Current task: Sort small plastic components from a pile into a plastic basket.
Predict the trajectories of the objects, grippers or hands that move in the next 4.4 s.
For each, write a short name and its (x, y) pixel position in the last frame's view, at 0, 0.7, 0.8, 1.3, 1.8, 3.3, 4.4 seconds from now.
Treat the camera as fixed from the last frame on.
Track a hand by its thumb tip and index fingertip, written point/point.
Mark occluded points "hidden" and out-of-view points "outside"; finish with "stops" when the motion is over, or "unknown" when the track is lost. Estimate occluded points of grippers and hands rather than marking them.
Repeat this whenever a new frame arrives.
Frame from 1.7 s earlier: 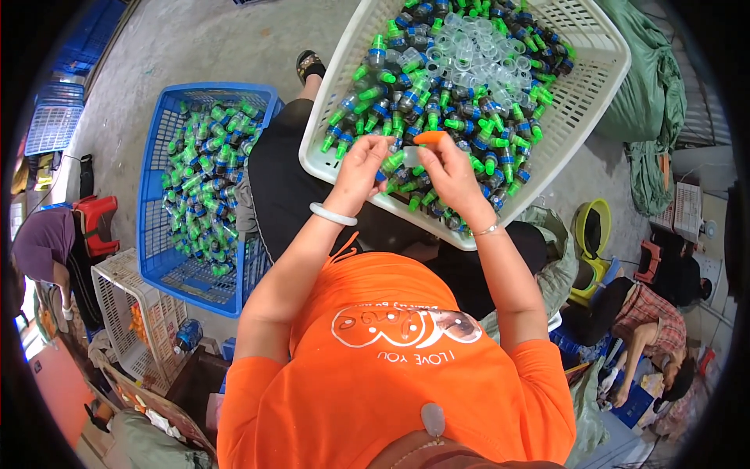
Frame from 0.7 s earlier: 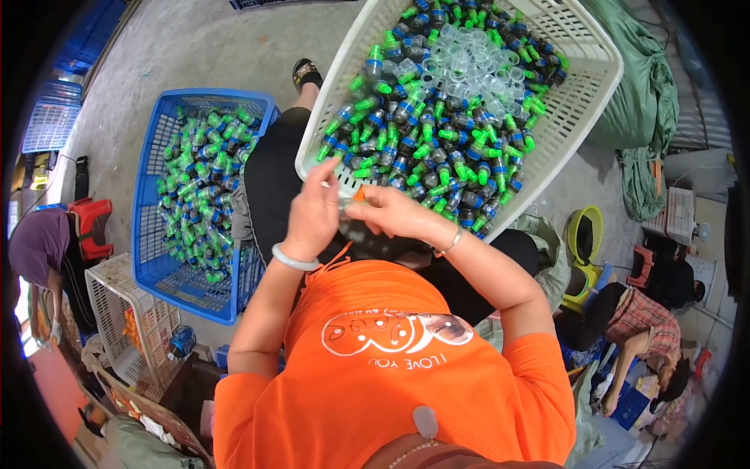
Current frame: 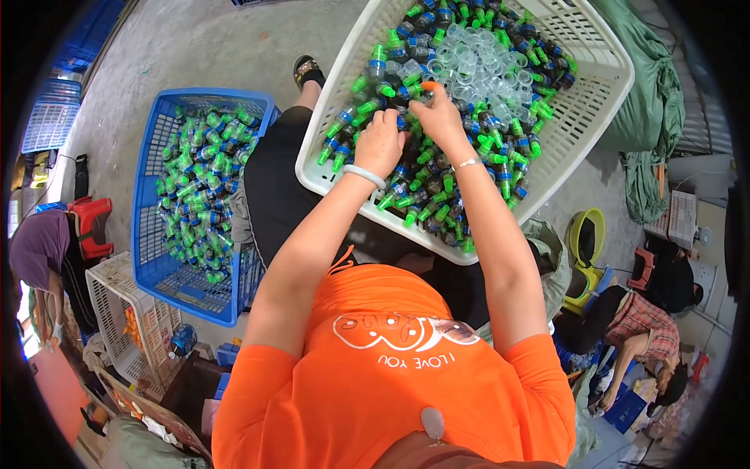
small bottle with green tip: (398, 122) (385, 183) (381, 189) hidden hidden hidden hidden
clear plastic cap: (427, 97) (404, 183) (400, 188) hidden hidden hidden hidden
small bottle with green tip: hidden hidden hidden hidden (380, 61) (352, 179) hidden
clear plastic cap: hidden hidden hidden hidden (453, 134) (371, 175) hidden
left hand: (404, 132)/(393, 113) (382, 193)/(379, 171) (376, 200)/(372, 178) (250, 179)/(240, 167) (394, 87)/(388, 72) (342, 194)/(338, 176) (384, 104)/(392, 88)
right hand: (413, 100)/(431, 91) (393, 193)/(391, 174) (389, 194)/(386, 180) (470, 103)/(480, 91) (451, 136)/(460, 124) (387, 177)/(396, 169) (475, 144)/(488, 139)

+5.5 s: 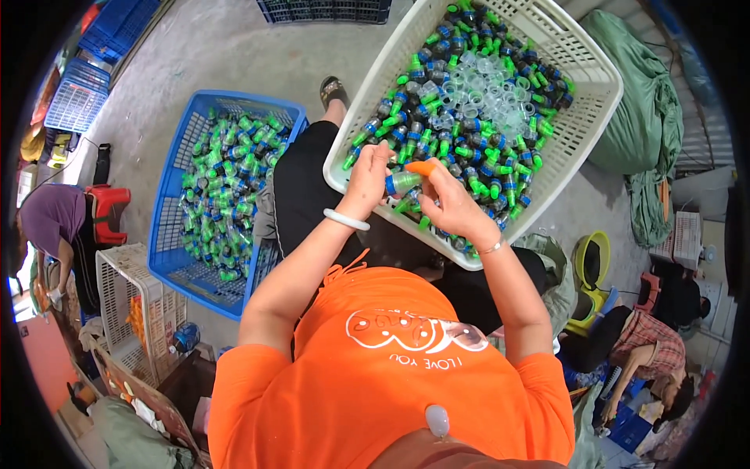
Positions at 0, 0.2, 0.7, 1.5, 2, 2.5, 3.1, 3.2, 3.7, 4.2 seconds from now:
small bottle with green tip: (397, 183) (401, 198) (394, 218) hidden hidden hidden hidden hidden hidden hidden
clear plastic cap: (409, 181) (412, 197) (400, 219) hidden hidden hidden hidden hidden hidden hidden
small bottle with green tip: hidden hidden hidden hidden hidden (415, 182) (397, 209) (371, 206) hidden hidden
clear plastic cap: hidden hidden hidden (453, 123) (468, 145) (430, 184) (408, 211) (383, 207) hidden hidden
left hand: (385, 148)/(391, 157) (396, 164)/(399, 161) (396, 194)/(402, 175) (405, 145)/(400, 134) (419, 161)/(421, 141) (406, 159)/(412, 169) (387, 191)/(386, 196) (361, 190)/(361, 190) (386, 185)/(380, 175) (403, 176)/(396, 169)
right hand: (418, 183)/(416, 171) (411, 205)/(414, 190) (392, 209)/(399, 228) (450, 129)/(457, 114) (467, 143)/(471, 127) (423, 194)/(431, 176) (397, 220)/(403, 212) (390, 217)/(395, 205) (419, 139)/(425, 122) (430, 158)/(437, 141)

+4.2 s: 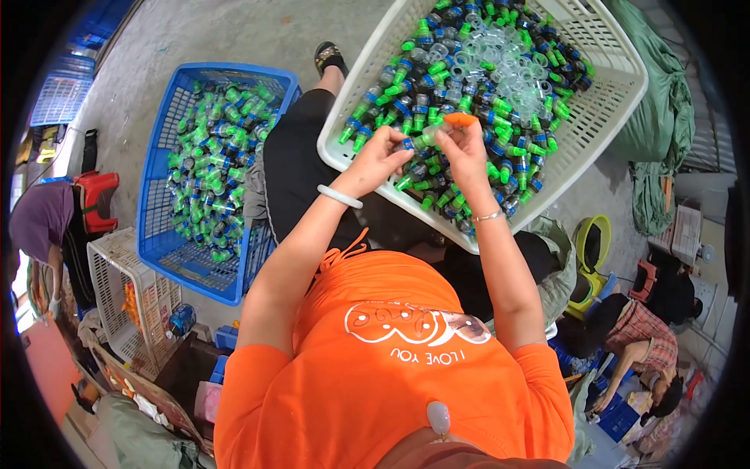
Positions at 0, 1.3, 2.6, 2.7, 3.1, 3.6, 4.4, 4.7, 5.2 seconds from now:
small bottle with green tip: (412, 143) (224, 185) hidden hidden hidden hidden hidden hidden hidden
small bottle with green tip: hidden hidden (406, 161) (407, 163) (387, 171) (260, 158) hidden hidden hidden
clear plastic cap: hidden hidden (417, 158) (413, 163) (398, 172) (271, 154) hidden hidden hidden
small bottle with green tip: hidden hidden hidden hidden hidden hidden (406, 144) (416, 160) (411, 176)
clear plastic cap: hidden hidden hidden hidden hidden hidden (447, 142) (429, 161) (428, 176)
left hand: (410, 150)/(402, 142) (247, 176)/(233, 164) (395, 130)/(405, 134) (396, 129)/(402, 127) (381, 137)/(389, 131) (254, 152)/(245, 145) (399, 132)/(397, 121) (405, 152)/(403, 152) (410, 182)/(404, 162)
right hand: (441, 133)/(449, 114) (499, 118)/(515, 106) (416, 147)/(425, 149) (414, 145)/(424, 149) (391, 180)/(406, 163) (457, 115)/(470, 103) (454, 141)/(455, 127) (441, 157)/(439, 152) (438, 150)/(436, 159)

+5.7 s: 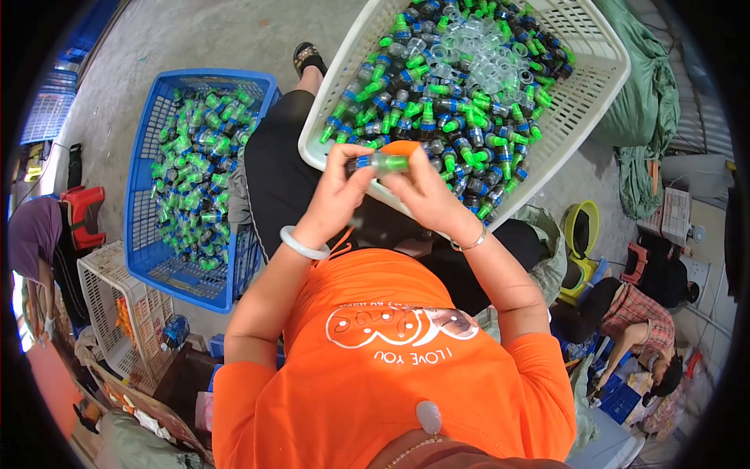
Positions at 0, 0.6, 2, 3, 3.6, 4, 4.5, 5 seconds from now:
small bottle with green tip: (371, 163) (272, 165) hidden hidden hidden hidden hidden hidden
clear plastic cap: (394, 163) (285, 157) hidden hidden hidden hidden hidden hidden
small bottle with green tip: hidden hidden (401, 152) (383, 175) hidden hidden hidden hidden
clear plastic cap: hidden hidden (408, 151) (394, 175) hidden hidden hidden hidden
small bottle with green tip: hidden hidden hidden hidden hidden hidden (378, 123) (376, 188)
clear plastic cap: hidden hidden hidden hidden hidden (428, 96) (406, 118) (387, 182)
left hand: (374, 174)/(368, 156) (281, 173)/(268, 156) (394, 134)/(388, 140) (375, 153)/(379, 149) (331, 140)/(334, 129) (396, 100)/(397, 84) (376, 129)/(364, 114) (376, 197)/(374, 174)
right hand: (396, 156)/(392, 162) (419, 123)/(432, 113) (412, 130)/(411, 116) (386, 191)/(390, 174) (454, 76)/(473, 75) (423, 106)/(440, 89) (406, 129)/(412, 105) (390, 182)/(387, 170)

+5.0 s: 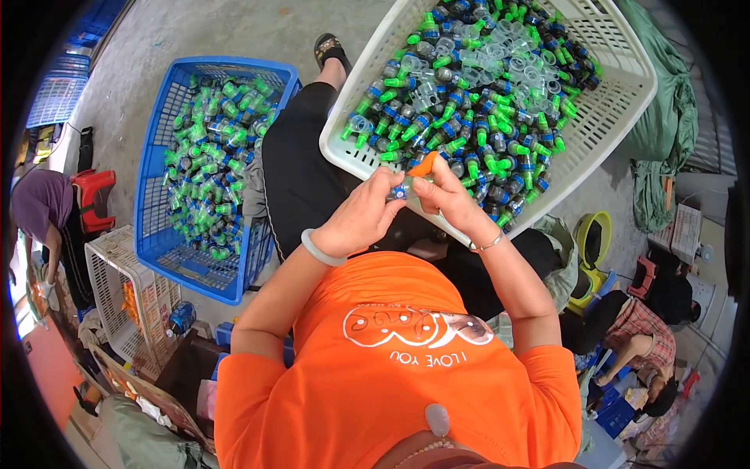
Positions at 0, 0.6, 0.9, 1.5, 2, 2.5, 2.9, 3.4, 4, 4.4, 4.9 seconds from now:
small bottle with green tip: (400, 190) (330, 188) hidden hidden hidden hidden hidden hidden hidden hidden hidden
clear plastic cap: (411, 185) (348, 180) hidden hidden hidden hidden hidden hidden hidden hidden hidden
small bottle with green tip: hidden hidden hidden hidden hidden (411, 154) (413, 176) (264, 162) hidden hidden hidden
clear plastic cap: (360, 123) (360, 123) (397, 127) (467, 140) (455, 138) (436, 152) (434, 176) (270, 152) hidden hidden hidden
small bottle with green tip: hidden hidden hidden hidden hidden hidden hidden hidden hidden (413, 147) (406, 175)
clear plastic cap: hidden hidden hidden hidden hidden hidden hidden hidden (472, 115) (433, 152) (420, 174)
left hand: (399, 199)/(399, 176) (331, 201)/(322, 177) (271, 173)/(259, 156) (397, 125)/(402, 104) (395, 149)/(400, 131) (395, 157)/(392, 147) (412, 187)/(412, 158) (272, 173)/(260, 158) (423, 127)/(423, 108) (405, 148)/(406, 133) (407, 185)/(410, 159)
right hand: (414, 185)/(412, 172) (355, 191)/(357, 162) (363, 136)/(366, 114) (454, 138)/(467, 125) (442, 136)/(452, 126) (427, 164)/(429, 142) (426, 181)/(423, 168) (422, 114)/(433, 97) (476, 118)/(479, 112) (442, 161)/(445, 149) (425, 176)/(422, 167)

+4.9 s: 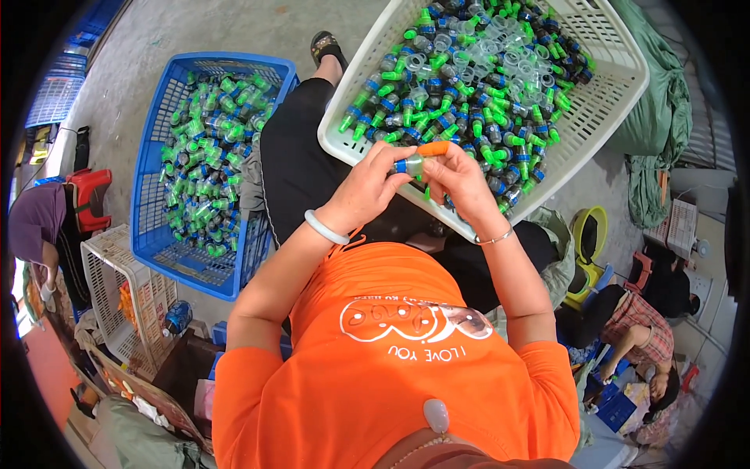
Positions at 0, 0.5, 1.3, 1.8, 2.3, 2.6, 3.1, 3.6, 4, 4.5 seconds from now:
small bottle with green tip: (403, 165) (379, 171) hidden hidden hidden hidden hidden hidden hidden hidden
clear plastic cap: (417, 164) (396, 169) hidden hidden hidden hidden hidden hidden hidden hidden
small bottle with green tip: hidden hidden hidden (388, 138) (396, 159) (396, 163) (373, 171) hidden hidden hidden
clear plastic cap: hidden hidden hidden (448, 131) (417, 162) (416, 164) (394, 171) hidden hidden hidden
clear plastic cap: hidden hidden hidden hidden hidden hidden hidden hidden (452, 96) (439, 131)
left hand: (405, 175)/(407, 149) (386, 185)/(389, 157) (336, 157)/(330, 142) (393, 148)/(388, 126) (395, 168)/(396, 154) (398, 170)/(396, 152) (366, 179)/(367, 162) (335, 160)/(333, 150) (387, 135)/(390, 113) (396, 141)/(392, 121)
right hand: (423, 165)/(419, 157) (386, 179)/(400, 179) (414, 97)/(423, 82) (444, 137)/(449, 118) (416, 169)/(421, 154) (409, 178)/(420, 153) (390, 184)/(398, 154) (435, 64)/(448, 61) (442, 96)/(452, 92) (435, 135)/(439, 121)

